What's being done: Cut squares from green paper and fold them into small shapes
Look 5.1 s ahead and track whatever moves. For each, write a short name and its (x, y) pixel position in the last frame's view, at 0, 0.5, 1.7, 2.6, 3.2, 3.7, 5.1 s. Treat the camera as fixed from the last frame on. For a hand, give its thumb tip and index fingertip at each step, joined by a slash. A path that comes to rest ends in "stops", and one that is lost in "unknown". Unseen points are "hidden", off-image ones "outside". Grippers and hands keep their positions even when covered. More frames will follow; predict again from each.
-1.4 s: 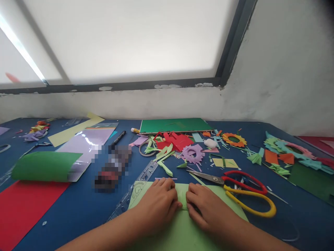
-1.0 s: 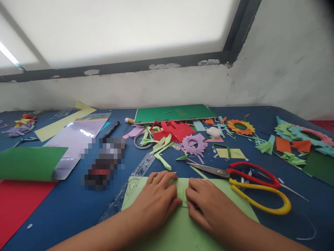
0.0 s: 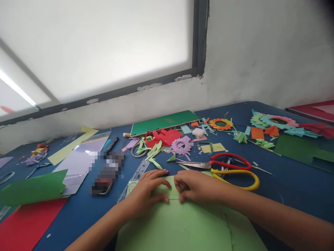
small light green folded paper: (174, 195) (178, 195) (175, 189) (178, 188) (169, 197) (169, 197) (166, 193)
left hand: (169, 202)/(171, 190) (167, 201)/(175, 197) (172, 196)/(169, 189) (173, 200)/(170, 190) (159, 200)/(169, 197) (158, 202)/(168, 198) (154, 207)/(161, 202)
right hand: (181, 200)/(180, 194) (187, 204)/(179, 193) (183, 189)/(182, 188) (184, 198)/(185, 187) (175, 199)/(172, 204) (176, 195)/(173, 200) (178, 196)/(177, 201)

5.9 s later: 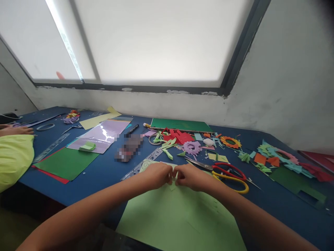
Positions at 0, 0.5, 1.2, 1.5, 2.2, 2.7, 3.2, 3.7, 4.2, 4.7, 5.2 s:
small light green folded paper: (174, 174) (179, 179) (184, 180) (181, 170) (181, 171) (171, 157) (173, 154) stops
light green paper square: hidden (200, 204) (200, 204) (200, 204) (200, 204) (200, 204) (200, 204) (200, 204) (191, 197) (172, 167) (170, 168)
left hand: (169, 181)/(170, 180) (179, 178)/(178, 180) (185, 179)/(178, 177) (183, 170)/(183, 170) (181, 172)/(181, 174) (171, 157)/(172, 157) (166, 158)/(170, 156) (175, 180)/(178, 182) (177, 180)/(179, 182) (162, 163)/(169, 162) (164, 167)/(166, 168)
right hand: (179, 183)/(174, 180) (182, 174)/(183, 178) (182, 182)/(184, 182) (182, 171)/(184, 180) (179, 170)/(182, 183) (204, 148)/(200, 161) (186, 163)/(187, 164) (206, 211)/(194, 190) (198, 190)/(197, 189) (175, 162)/(174, 164) (174, 163)/(172, 164)

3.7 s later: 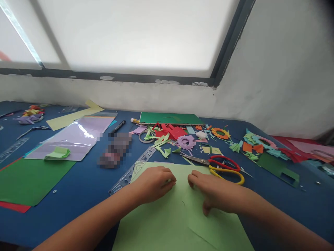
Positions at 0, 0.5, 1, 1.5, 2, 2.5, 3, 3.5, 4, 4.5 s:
light green paper square: (196, 204) (190, 196) (167, 166) (166, 168) (168, 176) (167, 173) (167, 173) (167, 172) (166, 175) (167, 175)
left hand: (173, 183)/(176, 183) (176, 183)/(178, 183) (157, 163)/(164, 162) (160, 169)/(162, 170) (157, 169)/(163, 171) (159, 170)/(163, 163) (159, 169)/(164, 172) (157, 172)/(163, 174) (160, 173)/(163, 175) (162, 173)/(163, 175)
right hand: (208, 210)/(193, 189) (198, 190)/(197, 189) (170, 161)/(170, 164) (171, 162)/(169, 165) (174, 173)/(168, 176) (174, 167)/(174, 171) (176, 169)/(170, 172) (178, 172)/(168, 175) stops

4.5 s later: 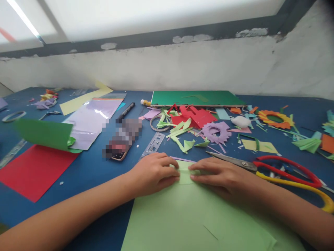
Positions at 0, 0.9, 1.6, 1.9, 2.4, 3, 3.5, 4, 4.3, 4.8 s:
light green paper square: (185, 174) (186, 175) (186, 174) (188, 173) (190, 173) (202, 178) (205, 172) (205, 190) (195, 161) (197, 168)
left hand: (179, 178)/(179, 178) (179, 180)/(183, 177) (181, 174)/(183, 170) (182, 175)/(182, 173) (184, 178)/(186, 177) (186, 173)/(189, 177) (191, 172)/(193, 168) (195, 189)/(200, 192) (179, 159)/(180, 165) (195, 176)/(194, 163)
right hand: (202, 181)/(190, 181) (203, 177)/(190, 181) (189, 177)/(186, 165) (193, 175)/(193, 170) (195, 177)/(196, 179) (213, 173)/(216, 182) (219, 166)/(220, 174) (213, 182)/(211, 190) (222, 154)/(219, 159) (207, 168)/(211, 179)

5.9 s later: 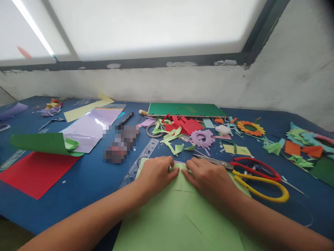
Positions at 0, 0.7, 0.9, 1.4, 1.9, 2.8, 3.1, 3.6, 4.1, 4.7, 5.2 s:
light green paper square: (182, 180) (183, 180) (183, 180) (183, 180) (183, 181) (185, 184) (189, 182) (184, 181) (181, 180) (184, 176) (184, 175)
left hand: (176, 169)/(171, 169) (180, 174)/(180, 176) (181, 174)/(180, 177) (182, 174)/(181, 176) (181, 175)/(181, 178) (180, 183)/(181, 181) (180, 184)/(179, 181) (180, 187)/(185, 174) (175, 193)/(171, 183) (181, 183)/(178, 182) (178, 176)/(181, 178)
right hand: (187, 168)/(191, 174) (192, 177)/(182, 173) (191, 178)/(182, 174) (190, 176)/(183, 174) (190, 176)/(182, 175) (189, 185)/(190, 189) (193, 181)/(203, 195) (191, 175)/(183, 174) (190, 175)/(182, 169) (190, 185)/(190, 185) (190, 177)/(193, 183)

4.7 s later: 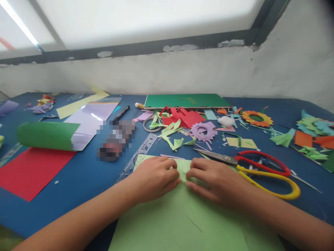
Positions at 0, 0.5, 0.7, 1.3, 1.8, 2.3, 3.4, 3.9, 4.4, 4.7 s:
left hand: (180, 180)/(176, 179) (177, 173)/(180, 175) (177, 173)/(180, 175) (176, 171)/(180, 176) (179, 188)/(178, 185) (162, 177)/(168, 187) (178, 181)/(182, 176) (177, 180)/(178, 179) (177, 184)/(180, 181) (178, 185)/(180, 180)
right hand: (190, 182)/(189, 182) (189, 173)/(193, 180) (189, 173)/(192, 179) (192, 173)/(205, 181) (194, 182)/(187, 182) (203, 180)/(202, 190) (192, 181)/(190, 177) (195, 179)/(190, 182) stops

